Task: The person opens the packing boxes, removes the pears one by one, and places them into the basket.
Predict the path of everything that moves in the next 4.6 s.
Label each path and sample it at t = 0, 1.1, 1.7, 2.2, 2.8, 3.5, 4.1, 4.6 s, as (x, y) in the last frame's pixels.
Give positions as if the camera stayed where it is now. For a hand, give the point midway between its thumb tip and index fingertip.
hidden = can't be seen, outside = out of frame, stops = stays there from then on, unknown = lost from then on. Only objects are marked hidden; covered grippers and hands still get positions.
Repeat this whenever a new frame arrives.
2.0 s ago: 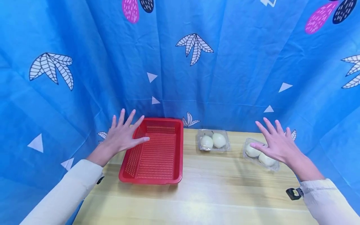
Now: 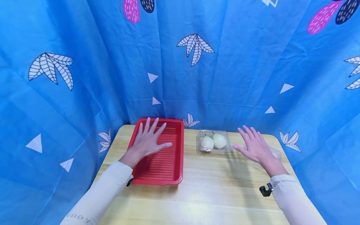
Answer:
left hand: (165, 134) (188, 135) (195, 136) (199, 137) (198, 143) (198, 143) (196, 145) (196, 146)
right hand: (235, 138) (233, 139) (232, 139) (233, 140) (231, 140) (230, 142) stops

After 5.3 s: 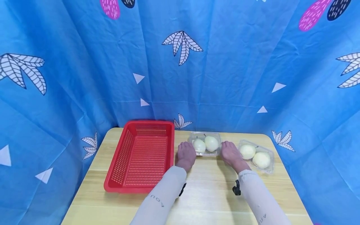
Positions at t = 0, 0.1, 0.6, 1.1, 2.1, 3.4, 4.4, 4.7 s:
clear plastic box with two pears: (205, 144) (205, 145) (204, 146) (204, 147) (204, 151) (206, 159) stops
left hand: (188, 149) (187, 149) (187, 151) (186, 153) (187, 158) (188, 167) (188, 162) (189, 162)
right hand: (222, 146) (222, 146) (222, 151) (222, 153) (224, 159) (227, 166) stops

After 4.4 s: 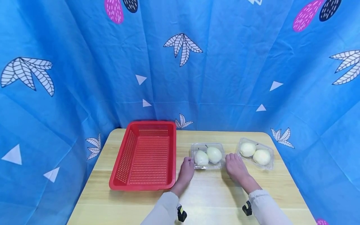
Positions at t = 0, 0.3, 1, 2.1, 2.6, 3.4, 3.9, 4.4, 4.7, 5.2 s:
left hand: (190, 161) (190, 160) (189, 162) (193, 166) (193, 164) (193, 166) (193, 168) stops
right hand: (228, 162) (228, 162) (226, 158) (225, 155) (224, 154) (224, 153) (223, 156) (219, 160) (217, 161) (214, 164)

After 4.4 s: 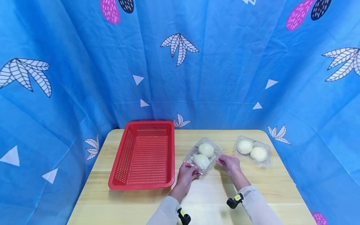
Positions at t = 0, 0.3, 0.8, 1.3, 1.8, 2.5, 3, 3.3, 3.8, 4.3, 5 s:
right hand: (217, 158) (215, 159) (212, 162) (211, 163) (210, 164) (207, 168) stops

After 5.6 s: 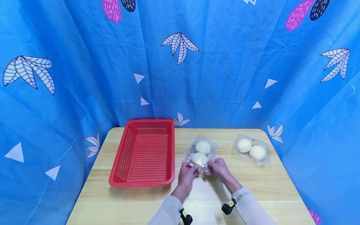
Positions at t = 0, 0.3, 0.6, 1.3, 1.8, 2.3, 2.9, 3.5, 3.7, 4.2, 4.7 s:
right hand: (206, 166) (205, 165) (206, 165) (206, 162) (208, 163) (206, 163) (204, 164) (205, 166) (207, 164) (214, 160) (215, 160)

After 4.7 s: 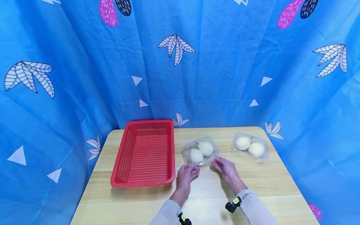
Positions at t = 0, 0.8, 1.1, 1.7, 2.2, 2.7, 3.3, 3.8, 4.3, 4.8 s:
left hand: (190, 165) (193, 164) (194, 164) (196, 164) (200, 164) stops
right hand: (214, 158) (212, 163) (211, 165) (209, 166) (207, 167) (205, 168) (206, 169) (212, 165) (213, 161) (214, 159)

